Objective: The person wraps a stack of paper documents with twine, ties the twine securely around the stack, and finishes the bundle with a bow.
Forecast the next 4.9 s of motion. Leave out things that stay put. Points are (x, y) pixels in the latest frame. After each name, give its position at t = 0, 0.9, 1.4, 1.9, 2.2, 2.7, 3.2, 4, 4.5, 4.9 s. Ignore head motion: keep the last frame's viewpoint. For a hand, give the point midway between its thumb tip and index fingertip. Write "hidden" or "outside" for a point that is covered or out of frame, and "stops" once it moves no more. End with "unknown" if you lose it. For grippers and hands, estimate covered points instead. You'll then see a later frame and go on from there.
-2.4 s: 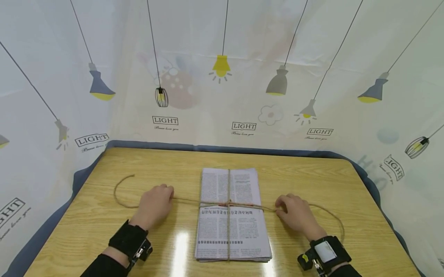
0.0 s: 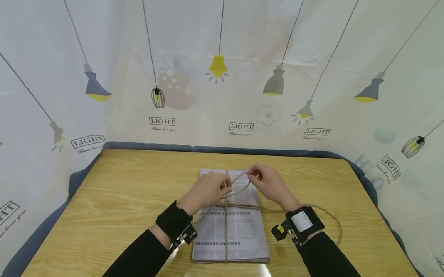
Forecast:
left hand: (232, 186) (237, 192) (235, 195) (230, 189) (229, 189) (234, 191) (236, 192) (232, 181) (231, 185) (231, 186)
right hand: (248, 174) (249, 171) (248, 172) (274, 206) (279, 199) (254, 171) (226, 164) (226, 169) (236, 168) (236, 171)

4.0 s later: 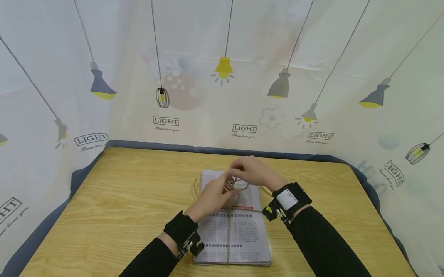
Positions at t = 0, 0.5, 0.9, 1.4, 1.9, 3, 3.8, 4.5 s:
left hand: (235, 183) (235, 187) (234, 188) (227, 185) (218, 192) (225, 197) (226, 180) (217, 176)
right hand: (229, 170) (239, 170) (239, 173) (248, 171) (250, 169) (238, 169) (235, 187) (244, 222)

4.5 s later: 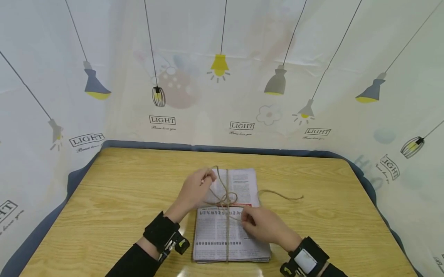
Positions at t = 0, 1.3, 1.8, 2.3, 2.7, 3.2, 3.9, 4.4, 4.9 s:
left hand: (214, 175) (215, 174) (213, 182) (221, 186) (224, 190) (227, 195) (220, 189) stops
right hand: (243, 219) (230, 190) (230, 193) (229, 193) (229, 193) (229, 194) (235, 189) (225, 188) (222, 187)

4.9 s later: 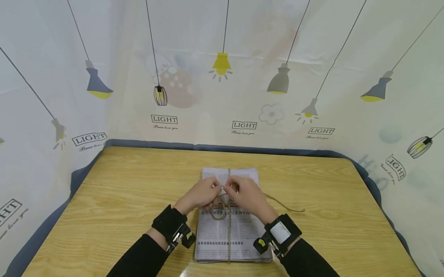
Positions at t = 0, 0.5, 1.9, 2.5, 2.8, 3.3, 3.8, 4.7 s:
left hand: (221, 187) (221, 187) (217, 191) (206, 191) (199, 192) (191, 195) (189, 194) (188, 197)
right hand: (224, 187) (220, 199) (254, 196) (261, 197) (257, 200) (254, 195) (253, 190) (253, 189)

